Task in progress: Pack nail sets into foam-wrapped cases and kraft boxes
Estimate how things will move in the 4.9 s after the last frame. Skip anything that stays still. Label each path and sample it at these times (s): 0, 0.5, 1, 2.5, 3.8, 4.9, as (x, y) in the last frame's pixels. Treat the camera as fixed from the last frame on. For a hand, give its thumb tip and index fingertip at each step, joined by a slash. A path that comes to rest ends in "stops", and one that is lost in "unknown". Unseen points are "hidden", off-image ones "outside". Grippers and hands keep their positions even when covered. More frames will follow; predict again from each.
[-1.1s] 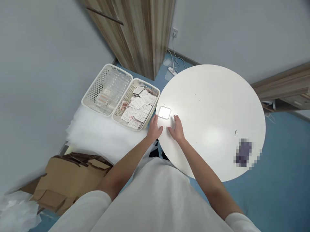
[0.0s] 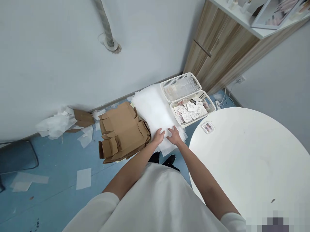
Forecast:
white foam wrapping sheet: hidden (158, 113) (157, 115) (213, 159) (226, 175) (225, 177)
left hand: (164, 131)/(162, 128) (166, 136)/(163, 130) (165, 133)/(161, 127) (199, 155)/(201, 144) (210, 173)/(215, 169) (204, 129)/(204, 128)
right hand: (168, 137)/(168, 129) (167, 129)/(170, 122) (167, 123)/(166, 119) (232, 187)/(228, 180) (224, 195)/(228, 190) (208, 138)/(211, 135)

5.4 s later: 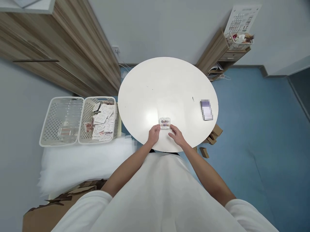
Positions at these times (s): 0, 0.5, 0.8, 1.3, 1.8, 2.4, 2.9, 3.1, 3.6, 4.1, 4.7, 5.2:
clear plastic nail set case: (165, 123) (175, 132) (174, 133) (172, 133) (173, 133) (175, 134) hidden hidden hidden hidden hidden (172, 125)
left hand: (158, 127)/(161, 127) (171, 136)/(173, 136) (172, 137)/(171, 135) (171, 143)/(173, 135) (170, 137)/(173, 133) (170, 139)/(173, 134) (169, 129)/(169, 129) (167, 128)/(166, 128) (171, 136)/(174, 127) (173, 138)/(173, 132) (169, 131)/(170, 128) (165, 125)/(163, 125)
right hand: (169, 134)/(169, 125) (182, 141)/(179, 134) (180, 142)/(178, 134) (178, 137)/(175, 135) (177, 138)/(176, 134) (182, 137)/(178, 134) (179, 126)/(176, 126) (178, 126)/(175, 126) (178, 126)/(175, 125) (176, 138)/(173, 132) (176, 130)/(174, 127) (179, 122)/(178, 123)

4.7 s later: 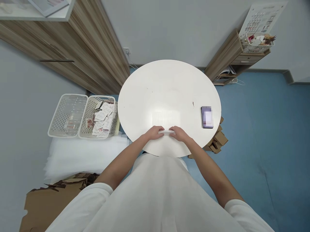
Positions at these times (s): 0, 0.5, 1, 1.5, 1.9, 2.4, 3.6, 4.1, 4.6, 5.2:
left hand: (163, 135)/(165, 132) (160, 129)/(159, 128) (159, 129)/(158, 123) (165, 138)/(168, 130) (165, 139)/(168, 130) (167, 140)/(171, 130) (156, 132)/(153, 134) (164, 134)/(166, 136) (163, 136)/(164, 131) (163, 138)/(163, 130)
right hand: (171, 135)/(169, 131) (175, 127)/(174, 128) (178, 129)/(182, 123) (174, 130)/(177, 125) (176, 128)/(181, 124) (173, 129)/(171, 128) (168, 135)/(167, 126) (166, 136)/(165, 128) (166, 133)/(166, 128) (167, 138)/(163, 129)

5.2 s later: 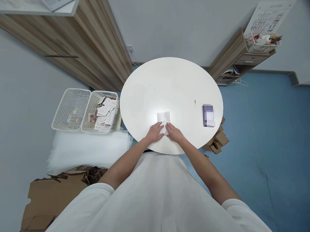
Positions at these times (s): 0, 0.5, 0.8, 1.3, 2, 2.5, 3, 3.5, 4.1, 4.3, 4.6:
white foam wrapping sheet: (164, 123) (165, 132) (165, 129) (165, 126) (164, 125) (138, 115) (129, 108) stops
kraft cardboard mailer box: (52, 202) (52, 202) (52, 202) (52, 202) (52, 202) (52, 202) (52, 202) (52, 202) (52, 202) (52, 202) (59, 203)
left hand: (164, 135)/(164, 127) (160, 141)/(165, 134) (162, 135)/(165, 131) (161, 128)/(160, 125) (159, 129)/(158, 128) (134, 121)/(133, 118) (128, 116)/(126, 110) (129, 120)/(124, 113) (119, 160)/(116, 155) (100, 183)/(99, 178) (81, 209)/(72, 208)
right hand: (168, 135)/(164, 126) (168, 142)/(166, 135) (168, 135)/(166, 132) (170, 125)/(169, 120) (166, 134)/(166, 126) (140, 123)/(141, 116) (131, 118)/(134, 109) (135, 123)/(139, 113) (122, 151)/(120, 144) (103, 172)/(99, 166) (80, 193)/(67, 191)

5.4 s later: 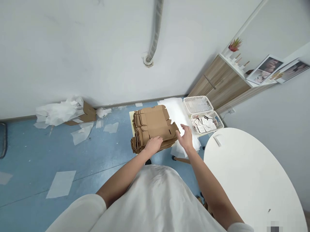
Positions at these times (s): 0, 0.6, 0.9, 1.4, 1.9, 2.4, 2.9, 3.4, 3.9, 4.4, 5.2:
kraft cardboard mailer box: (156, 123) (164, 125) (182, 130) (237, 169) (241, 193) (236, 185) (237, 184) (236, 183) (238, 185) (235, 181) (235, 181)
left hand: (162, 141)/(162, 144) (171, 149)/(169, 146) (180, 148)/(175, 136) (218, 168)/(215, 154) (228, 174)/(227, 175) (219, 167)/(221, 161) (217, 183)/(228, 180) (220, 180)/(232, 175) (220, 181)/(236, 178) (217, 174)/(219, 161) (226, 178)/(224, 171)
right hand: (177, 132)/(178, 127) (183, 133)/(183, 125) (203, 144)/(203, 135) (265, 202)/(266, 194) (263, 229)/(256, 220) (245, 216)/(245, 212) (258, 202)/(254, 202) (251, 197)/(246, 194) (246, 198)/(254, 196) (228, 197)/(241, 189) (225, 197)/(237, 187)

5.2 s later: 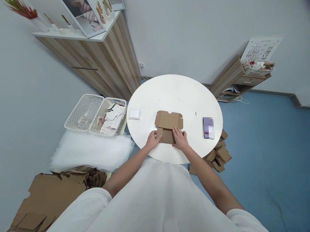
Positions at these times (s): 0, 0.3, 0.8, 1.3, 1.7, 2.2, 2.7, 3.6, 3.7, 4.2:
kraft cardboard mailer box: (168, 128) (167, 130) (168, 128) (171, 126) (172, 127) (172, 127) (176, 123) (178, 121) stops
left hand: (160, 137)/(157, 132) (155, 137)/(155, 135) (161, 147)/(159, 127) (164, 144)/(162, 125) (166, 145)/(163, 127) (167, 146)/(163, 126) (168, 141)/(166, 129) (157, 132)/(151, 125) (146, 127)/(140, 121) (131, 117)/(129, 113)
right hand: (173, 145)/(172, 129) (172, 150)/(171, 132) (174, 147)/(172, 130) (186, 136)/(189, 132) (181, 137)/(182, 135) (181, 138)/(182, 137) (182, 138)/(185, 133) (179, 133)/(181, 130) (167, 130)/(166, 128) (141, 118)/(144, 115)

